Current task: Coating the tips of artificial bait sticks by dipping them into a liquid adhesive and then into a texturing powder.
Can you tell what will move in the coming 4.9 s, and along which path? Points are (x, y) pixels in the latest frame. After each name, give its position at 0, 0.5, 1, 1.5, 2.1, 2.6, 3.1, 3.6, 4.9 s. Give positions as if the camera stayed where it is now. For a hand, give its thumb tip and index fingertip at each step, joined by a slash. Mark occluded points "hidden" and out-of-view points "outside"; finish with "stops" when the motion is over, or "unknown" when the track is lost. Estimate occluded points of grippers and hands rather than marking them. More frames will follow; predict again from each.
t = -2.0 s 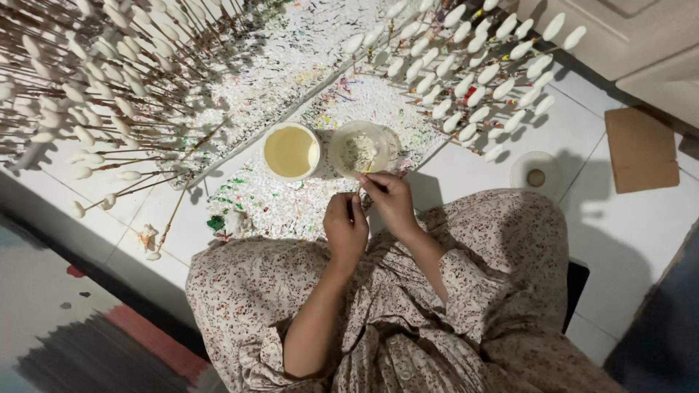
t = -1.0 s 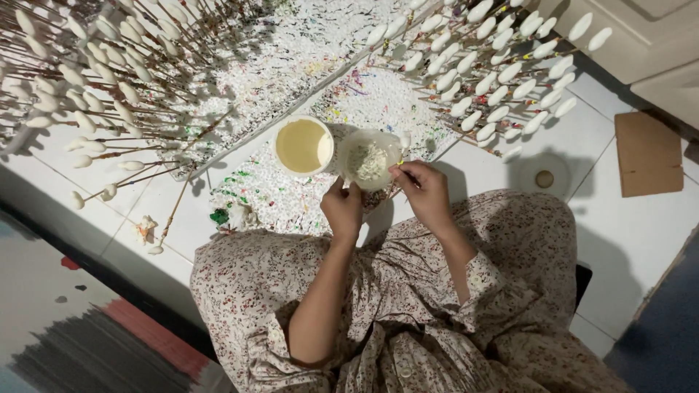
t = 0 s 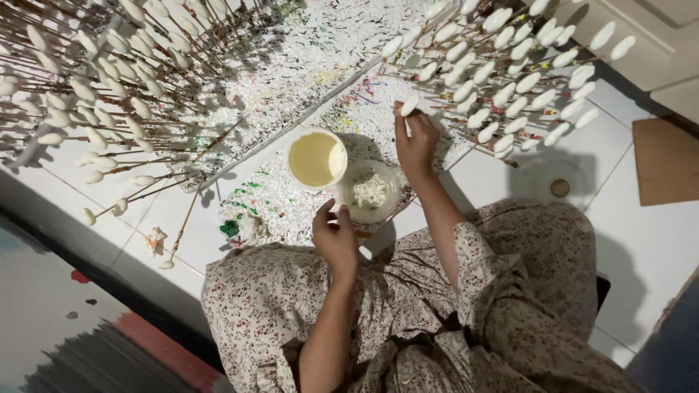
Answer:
white cup of yellow adhesive: (317, 159) (317, 159) (317, 159) (317, 159) (317, 159) (317, 159) (309, 182) (312, 195) (300, 190)
stick with white bait tip: (407, 109) (416, 88) (411, 80) (408, 71) (407, 70) (405, 86) stops
left hand: (346, 209)/(336, 202) (294, 195)/(290, 198) (295, 194)/(292, 195) (299, 197)/(300, 196) (296, 196)/(299, 194) (311, 178)/(292, 163) (294, 201)/(274, 178) (342, 214)/(290, 151) (320, 201)/(265, 159)
right hand: (397, 111)/(393, 107) (407, 89)/(401, 89) (403, 83)/(400, 81) (401, 78)/(400, 71) (400, 77)/(400, 76) (403, 147)/(406, 141) (402, 187)/(400, 174) (420, 196)/(419, 177) (412, 193)/(411, 179)

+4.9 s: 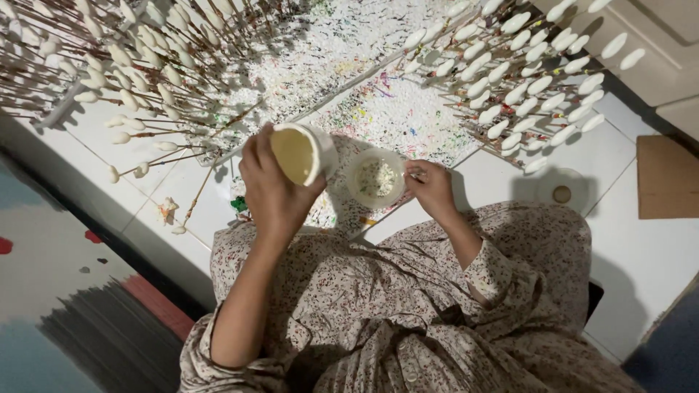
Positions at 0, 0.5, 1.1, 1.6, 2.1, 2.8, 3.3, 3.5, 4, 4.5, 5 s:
left hand: (319, 171)/(268, 124) (318, 167)/(266, 121) (326, 170)/(287, 118) (327, 165)/(281, 117) (326, 170)/(289, 118) (322, 169)/(283, 116) (315, 167)/(293, 122) (321, 177)/(293, 132) (334, 180)/(294, 131) (292, 148)/(252, 128) (208, 151)/(178, 154)
right hand: (409, 176)/(409, 163) (413, 174)/(415, 162) (412, 175)/(412, 162) (411, 168)/(411, 162) (410, 167)/(410, 162) (411, 164)/(410, 161) (412, 163)/(411, 160) (411, 162)/(410, 160) (410, 165)/(408, 161) (413, 165)/(411, 162) (419, 164)/(417, 158)

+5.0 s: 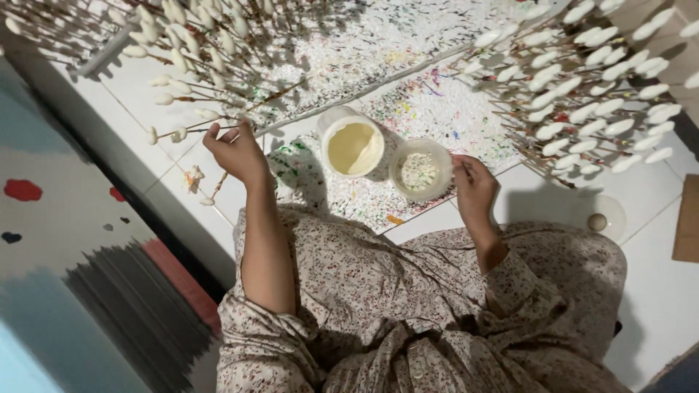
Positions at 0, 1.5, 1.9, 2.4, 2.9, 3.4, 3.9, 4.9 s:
clear plastic cup with white granules: (421, 169) (404, 171) stops
stick with white bait tip: (218, 117) (239, 102) (325, 153) (328, 153) (331, 153) (333, 152) (328, 159) (326, 162)
left hand: (246, 124)/(217, 125) (242, 124)/(242, 109) (294, 185)/(310, 164) (314, 155)/(323, 159) (319, 148)/(323, 149) (309, 158)/(314, 161) (304, 196)/(308, 190) (309, 199)/(309, 193)
right hand: (459, 164)/(457, 157) (380, 149)/(378, 128) (424, 185)/(423, 171) (423, 177)/(423, 166) (419, 179)/(418, 168) (419, 178)/(418, 167) (417, 180)/(416, 169) (414, 177)/(420, 155)

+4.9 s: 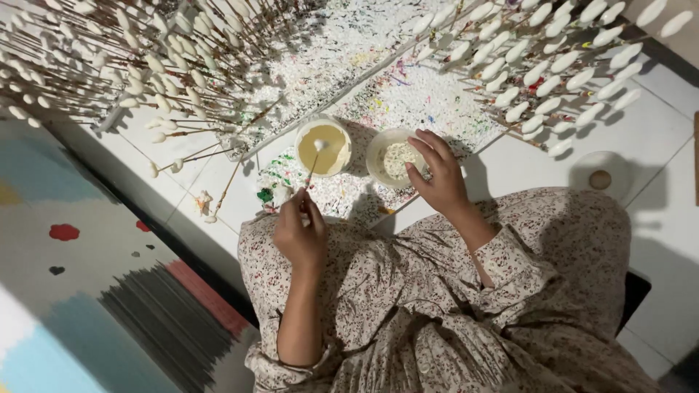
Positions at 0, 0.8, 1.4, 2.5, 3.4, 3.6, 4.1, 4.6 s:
stick with white bait tip: (316, 159) (319, 159) (313, 158) (323, 160) (374, 214) (380, 208) hidden hidden
left hand: (305, 197)/(304, 191) (309, 190)/(310, 185) (303, 195)/(303, 187) (299, 197)/(302, 191) (327, 224)/(334, 229) (328, 208)/(332, 214) (415, 159)/(414, 162) (395, 156)/(400, 166)
right hand: (408, 161)/(409, 139) (408, 161)/(408, 142) (409, 161)/(406, 143) (409, 161)/(408, 144) (421, 156)/(420, 139) (425, 156)/(426, 138) (432, 154)/(438, 137) (433, 152)/(435, 138)

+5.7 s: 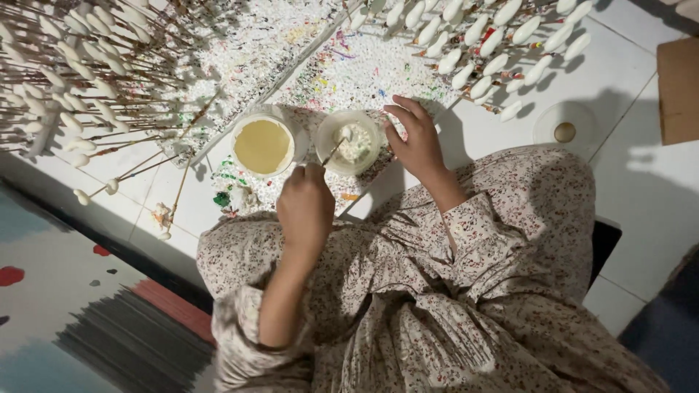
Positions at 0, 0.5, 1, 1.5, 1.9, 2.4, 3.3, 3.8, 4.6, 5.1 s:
stick with white bait tip: (337, 145) (344, 143) (342, 132) (348, 132) (352, 130) (347, 127) (336, 129) (343, 131) (366, 175) (365, 191)
left hand: (317, 171)/(318, 174) (332, 175)/(330, 170) (327, 165)/(327, 162) (336, 164)/(335, 161) (339, 167)/(338, 160) (336, 162)/(336, 160) (325, 162)/(325, 159) (327, 164)/(329, 159) (351, 175)/(352, 175) (356, 182)/(357, 181)
right hand: (388, 123)/(384, 107) (388, 125)/(383, 111) (393, 127)/(389, 113) (395, 128)/(390, 115) (383, 116)/(380, 101) (393, 133)/(389, 121) (394, 134)/(392, 121) stops

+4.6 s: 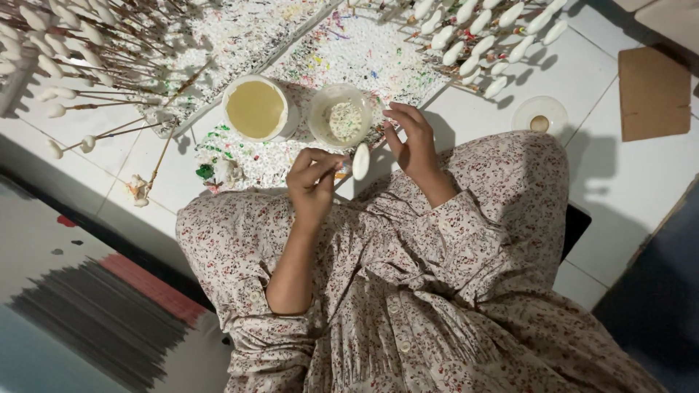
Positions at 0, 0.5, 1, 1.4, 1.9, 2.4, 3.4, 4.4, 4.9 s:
stick with white bait tip: (356, 162) (355, 176) (330, 121) (340, 123) (356, 119) (405, 44) (390, 9) (387, 0) outside
left hand: (340, 161)/(342, 161) (347, 168)/(348, 167) (314, 156)/(315, 147) (322, 158)/(321, 157) (311, 166)/(312, 162) (303, 155)/(304, 151) (275, 115)/(273, 107) (263, 116)/(259, 110) (171, 94)/(166, 93)
right hand: (386, 124)/(383, 114) (388, 123)/(385, 113) (391, 124)/(385, 116) (352, 143)/(349, 137) (344, 140)/(343, 137) (385, 47)/(383, 39) (377, 16)/(379, 5) (371, 10)/(374, 8) (352, 51)/(351, 33)

